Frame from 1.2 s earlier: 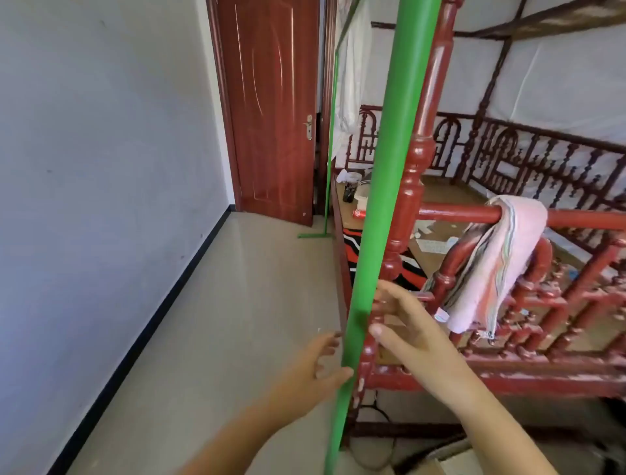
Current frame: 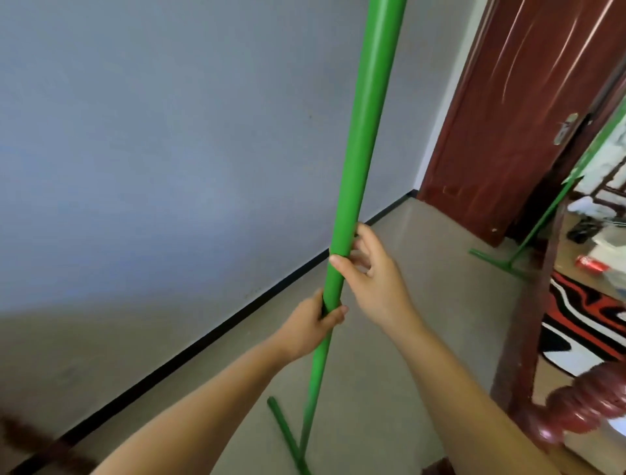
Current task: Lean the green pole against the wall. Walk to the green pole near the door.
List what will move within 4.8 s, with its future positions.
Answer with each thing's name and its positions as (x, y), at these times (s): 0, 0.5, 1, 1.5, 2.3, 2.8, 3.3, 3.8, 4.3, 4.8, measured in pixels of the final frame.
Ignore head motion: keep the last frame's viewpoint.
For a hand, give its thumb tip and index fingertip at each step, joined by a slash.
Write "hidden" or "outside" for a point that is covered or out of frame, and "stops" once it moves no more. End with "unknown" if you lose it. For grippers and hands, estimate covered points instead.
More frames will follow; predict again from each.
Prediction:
green pole with T-shaped foot: (343, 235) (208, 186) (138, 173) (122, 173) (172, 268) stops
left hand: (345, 307)/(338, 309) (213, 240)/(212, 242) (149, 216)/(148, 218) (132, 213)/(131, 216) (123, 281)/(127, 263) (285, 277)/(290, 260) (376, 229)/(382, 219) (433, 191)/(437, 185) (501, 170)/(499, 170) (521, 149)/(522, 148)
right hand: (329, 256)/(335, 227) (174, 188)/(174, 167) (104, 164)/(108, 148) (82, 161)/(88, 145) (237, 272)/(248, 254) (382, 284)/(390, 282) (461, 254)/(469, 252) (507, 202)/(514, 208) (570, 195)/(578, 187) (584, 173)/(590, 173)

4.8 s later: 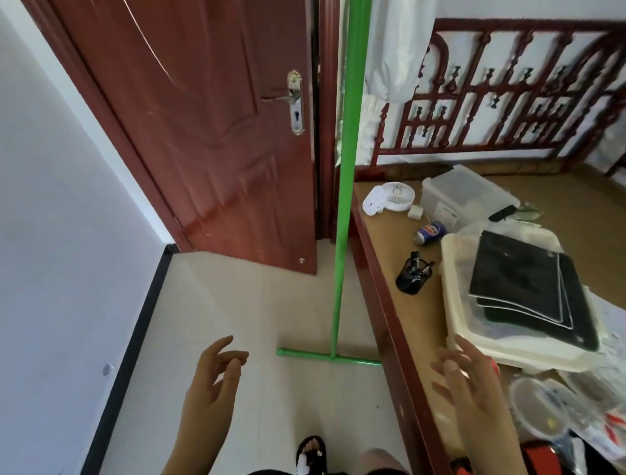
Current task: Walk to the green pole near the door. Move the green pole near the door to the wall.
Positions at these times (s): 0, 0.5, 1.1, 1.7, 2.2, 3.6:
green pole with T-shaped foot: (348, 166) (348, 166) (316, 100) (148, 104) (4, 111) outside
left hand: (236, 362)/(238, 338) (316, 208)/(311, 188) (329, 186)/(328, 184) (189, 174)/(190, 177) (68, 173)/(72, 182) (11, 193)/(13, 201)
right hand: (444, 361)/(448, 332) (392, 158)/(394, 138) (322, 140)/(314, 117) (162, 130)/(153, 124) (18, 133)/(7, 124) outside

